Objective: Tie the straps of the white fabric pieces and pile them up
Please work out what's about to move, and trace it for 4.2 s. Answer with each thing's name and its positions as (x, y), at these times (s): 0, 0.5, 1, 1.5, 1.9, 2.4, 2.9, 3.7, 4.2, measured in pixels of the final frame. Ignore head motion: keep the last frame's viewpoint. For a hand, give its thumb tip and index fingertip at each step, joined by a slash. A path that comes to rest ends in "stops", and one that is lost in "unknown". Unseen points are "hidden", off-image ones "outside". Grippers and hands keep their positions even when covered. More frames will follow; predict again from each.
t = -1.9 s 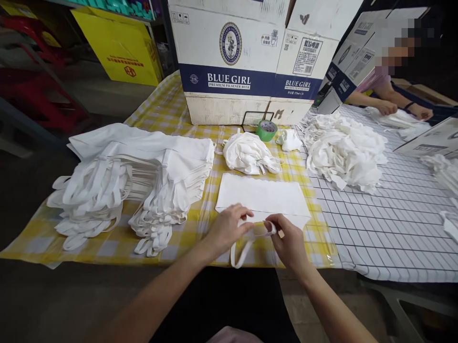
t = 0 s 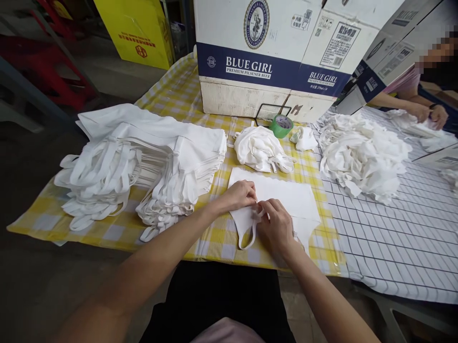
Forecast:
white strappy camisole top: (275, 200) (277, 205) (280, 207) (280, 204) (277, 201) (279, 202) (269, 201) (278, 195) (281, 219)
left hand: (257, 202)/(258, 204) (254, 198)/(258, 205) (252, 208)/(260, 206) (253, 210)/(261, 207) (286, 221)/(299, 212) (302, 229)/(310, 214) (244, 196)/(246, 178) (251, 163)/(246, 163) (223, 224)/(247, 225)
right hand: (266, 211)/(255, 208) (262, 240)/(250, 233) (237, 310)/(239, 274) (241, 325)/(243, 290) (310, 276)/(316, 272) (333, 284)/(328, 277) (297, 200)/(298, 186) (322, 185)/(323, 188) (342, 235)/(338, 235)

